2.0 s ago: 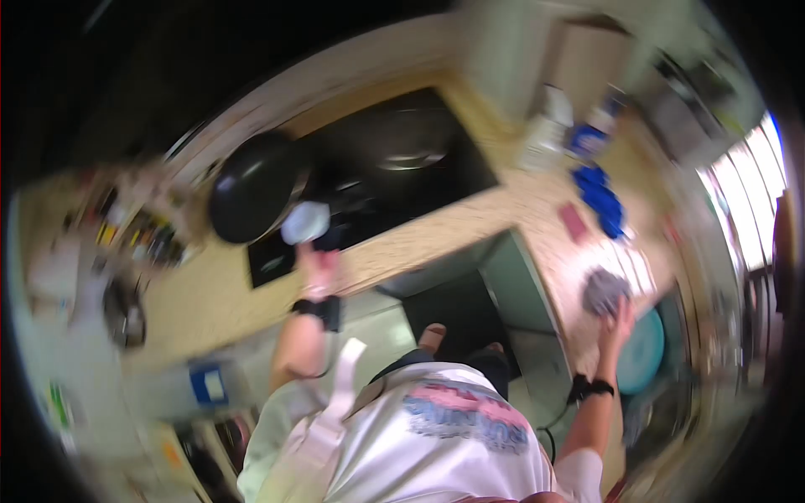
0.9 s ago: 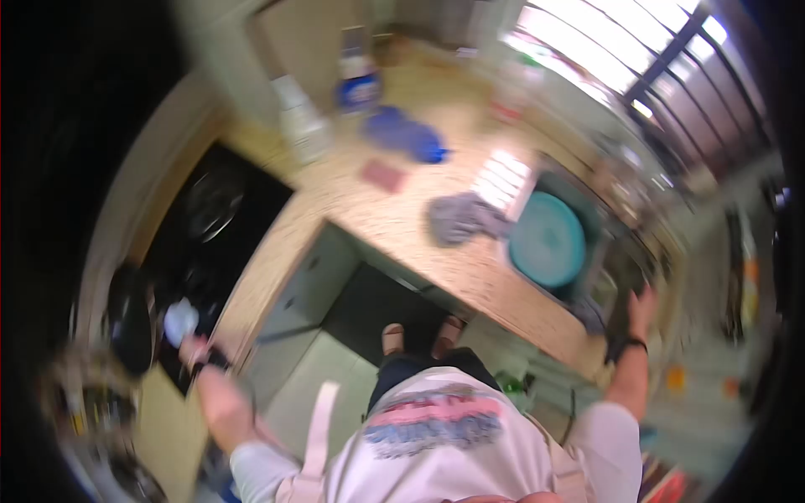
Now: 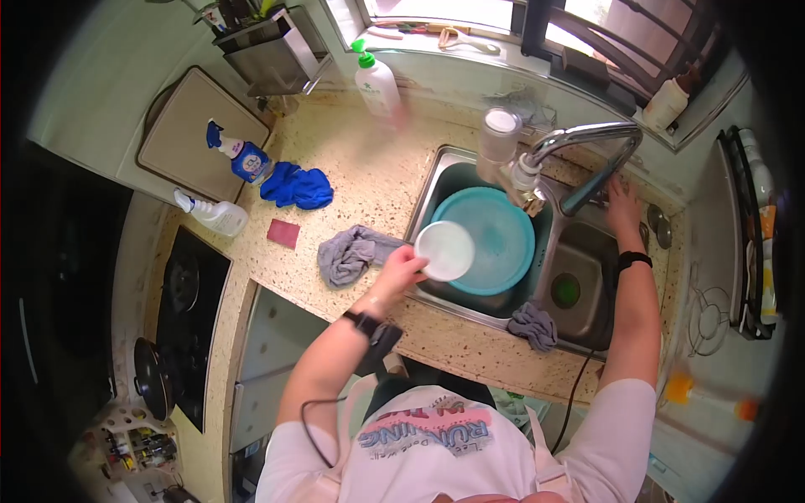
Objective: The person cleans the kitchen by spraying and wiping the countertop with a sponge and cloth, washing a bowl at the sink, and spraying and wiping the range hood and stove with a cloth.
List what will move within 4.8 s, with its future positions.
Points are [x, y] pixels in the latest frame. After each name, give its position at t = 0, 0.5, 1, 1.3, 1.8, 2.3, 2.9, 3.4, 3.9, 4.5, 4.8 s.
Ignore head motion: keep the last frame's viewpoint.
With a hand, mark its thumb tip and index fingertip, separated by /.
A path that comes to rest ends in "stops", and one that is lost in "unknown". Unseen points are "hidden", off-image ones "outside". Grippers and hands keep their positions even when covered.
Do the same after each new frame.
white bowl: [444, 250] [512, 234] [520, 237] [523, 233] [519, 221] [500, 222] [513, 232] [518, 241] stops
left hand: [427, 258]/[426, 256] [497, 227]/[495, 222] [507, 228]/[514, 227] [512, 219]/[519, 218] [525, 241]/[521, 211] [491, 205]/[479, 197] [499, 222]/[502, 222] [501, 223]/[502, 227] [497, 246]/[493, 236] [499, 231]/[500, 226] [506, 239]/[495, 229]
right hand: [612, 211]/[610, 177] [590, 263]/[607, 231] [578, 328]/[601, 301] [567, 329]/[590, 302] [550, 336]/[570, 309] [554, 343]/[573, 319] [572, 331]/[590, 305] [569, 319]/[585, 291] [575, 296]/[587, 268] [625, 191]/[628, 189] [629, 187]/[633, 188]

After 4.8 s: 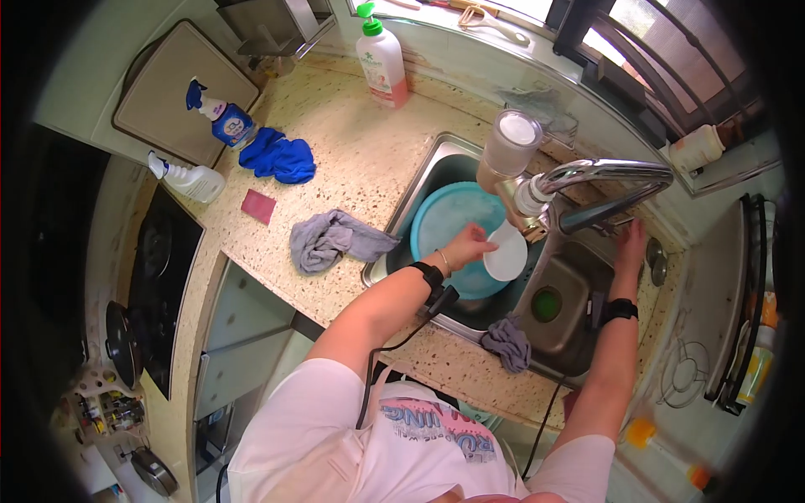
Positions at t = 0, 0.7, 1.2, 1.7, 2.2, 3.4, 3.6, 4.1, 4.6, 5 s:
white bowl: [506, 253] [457, 260] [325, 237] [244, 277] [296, 266] [314, 281] [317, 285] [317, 291] [310, 291] [278, 273]
small dark grey cloth: [507, 343] [507, 343] [507, 343] [507, 343] [462, 320] [423, 288] [410, 294] [375, 308] [362, 302] [367, 303]
chrome faucet lever: [618, 225] [615, 220] [606, 229] [592, 240] [592, 240] hidden hidden hidden hidden hidden
left hand: [495, 247]/[485, 234] [447, 288]/[460, 271] [342, 262]/[317, 243] [224, 283]/[234, 279] [267, 274]/[282, 268] [291, 289]/[295, 282] [302, 295]/[295, 281] [306, 302]/[295, 288] [320, 304]/[289, 277] [288, 281]/[251, 262]
right hand: [637, 220]/[640, 219] [637, 206]/[635, 199] [537, 259]/[545, 239] [480, 345]/[489, 316] [471, 309]/[476, 307] [424, 275]/[428, 264] [417, 297]/[411, 269] [382, 318]/[375, 287] [371, 292]/[374, 285] [380, 277]/[376, 264]

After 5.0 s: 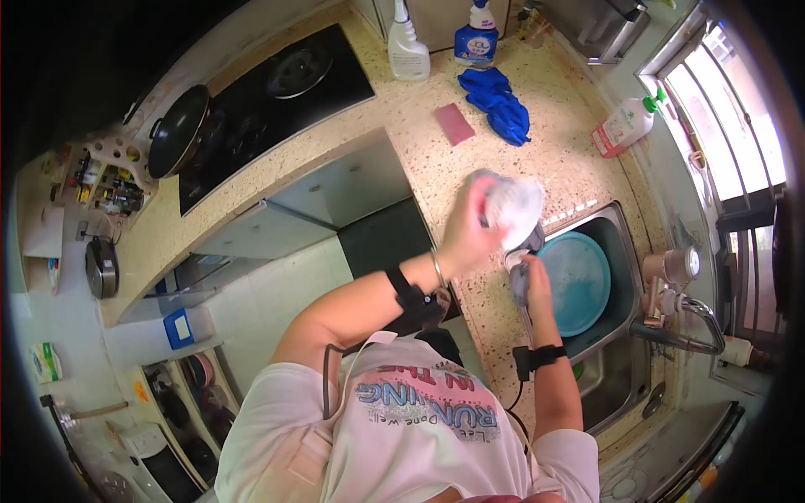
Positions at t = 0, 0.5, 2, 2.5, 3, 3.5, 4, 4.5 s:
white bowl: [513, 211] [485, 207] [150, 339] [121, 303] [119, 293] [106, 266] [112, 250] [114, 235]
large grey cloth: [488, 186] hidden [132, 287] [115, 293] [132, 243] [113, 231] [131, 229] [134, 249]
small dark grey cloth: [519, 282] [477, 294] hidden hidden hidden hidden hidden hidden
left hand: [513, 224]/[495, 180] [452, 210]/[449, 202] [153, 341]/[153, 346] [122, 311]/[122, 308] [118, 298]/[122, 297] [106, 274]/[111, 271] [114, 254]/[117, 255] [118, 266]/[123, 263]
right hand: [525, 267]/[524, 254] [488, 201]/[496, 165] [142, 286]/[135, 287] [124, 299]/[120, 298] [142, 248]/[136, 239] [119, 237]/[116, 233] [139, 234]/[137, 230] [137, 239]/[141, 237]

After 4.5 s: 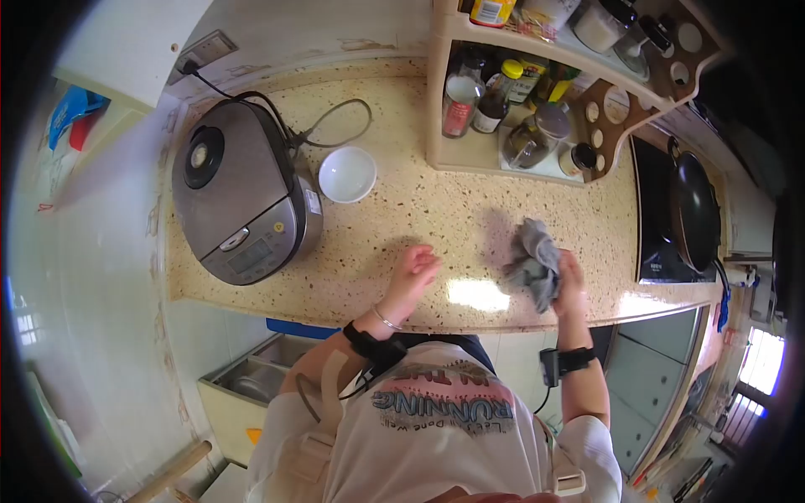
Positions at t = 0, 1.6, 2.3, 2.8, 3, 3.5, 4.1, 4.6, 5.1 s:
large grey cloth: [535, 263] [628, 288] [417, 306] [607, 274] [607, 212] [615, 172] [634, 246] [658, 301] [694, 288]
left hand: [438, 263]/[433, 252] [628, 291]/[638, 285] [426, 323]/[419, 315] [611, 273]/[617, 246] [618, 206]/[611, 180] [621, 145]/[618, 136] [639, 255]/[643, 231] [660, 316]/[663, 302] [701, 308]/[703, 297]
right hand: [563, 257]/[555, 250] [629, 378]/[640, 368] [587, 373]/[599, 362] [654, 340]/[665, 330] [665, 302]/[671, 294] [665, 294]/[671, 287] [662, 310]/[669, 302] [654, 370]/[661, 362] [693, 333]/[702, 325]

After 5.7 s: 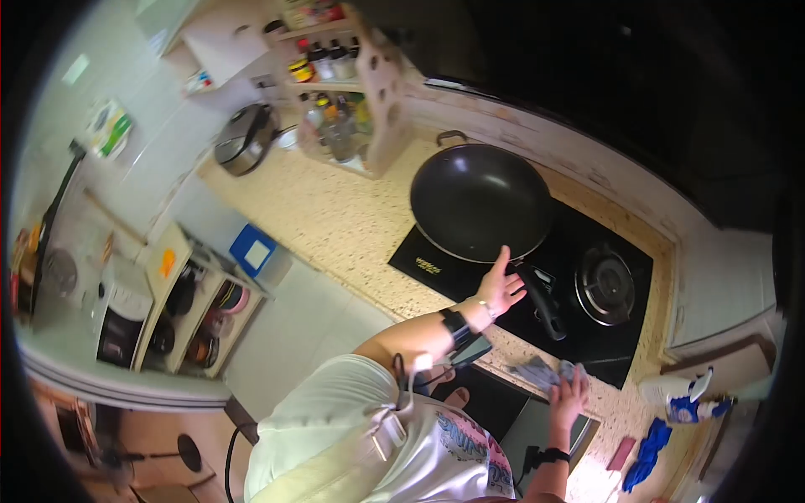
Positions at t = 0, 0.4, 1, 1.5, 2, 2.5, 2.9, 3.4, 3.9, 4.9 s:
large grey cloth: [551, 373] [598, 388] [602, 358] [483, 354] [350, 320] [274, 250] [265, 246] [259, 255] [264, 298] [417, 189]
black wok: [481, 202] [477, 202] [389, 211] [258, 300] [189, 346] [148, 285] [146, 255] [155, 257] stops
left hand: [504, 247]/[511, 267] [493, 251]/[500, 248] [325, 306]/[366, 311] [229, 378]/[240, 382] [192, 390]/[206, 391] [152, 312]/[157, 308] [151, 271]/[155, 270] [156, 275]/[162, 274] [208, 292]/[217, 296] [414, 210]/[424, 189]
right hand: [553, 390]/[562, 379] [614, 401]/[618, 394] [611, 367]/[619, 354] [501, 351]/[496, 341] [334, 309]/[335, 301] [259, 230]/[263, 235] [251, 223]/[254, 230] [246, 241]/[249, 239] [255, 272]/[259, 282] [435, 375]/[453, 365]

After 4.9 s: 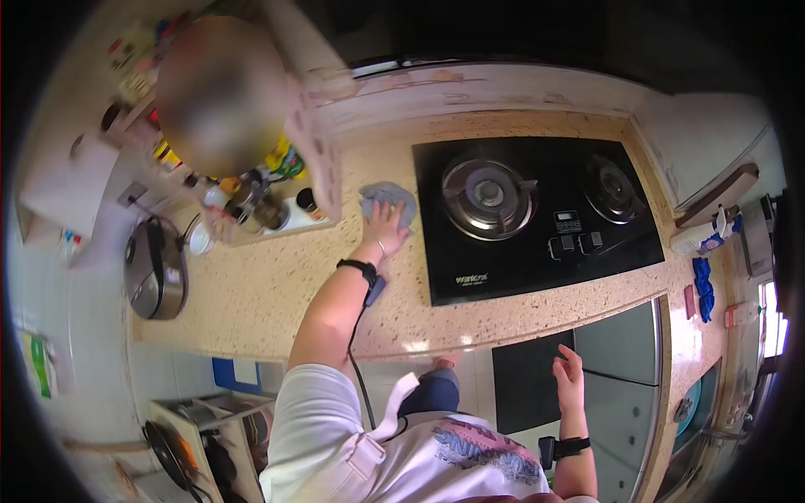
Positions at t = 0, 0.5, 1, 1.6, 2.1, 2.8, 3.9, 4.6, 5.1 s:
large grey cloth: [386, 206] [394, 233] [524, 323] [651, 272] [665, 289] [691, 358] [688, 349] [688, 349] hidden
small dark grey cloth: [682, 410] [682, 410] [682, 410] [682, 410] [685, 401] [706, 389] [689, 376] hidden hidden
left hand: [406, 231]/[401, 202] [397, 275]/[396, 254] [557, 334]/[548, 325] [673, 293]/[669, 277] [673, 308]/[673, 299] [690, 386]/[692, 378] [717, 313]/[720, 308] [644, 303]/[639, 290] [535, 136]/[530, 131]
right hand: [554, 366]/[561, 347] [570, 368]/[574, 354] [633, 389]/[636, 378] [650, 416]/[655, 408] [678, 410]/[695, 396] [707, 394]/[714, 381] [689, 381]/[696, 365] [701, 355]/[710, 337] [663, 277]/[664, 254]

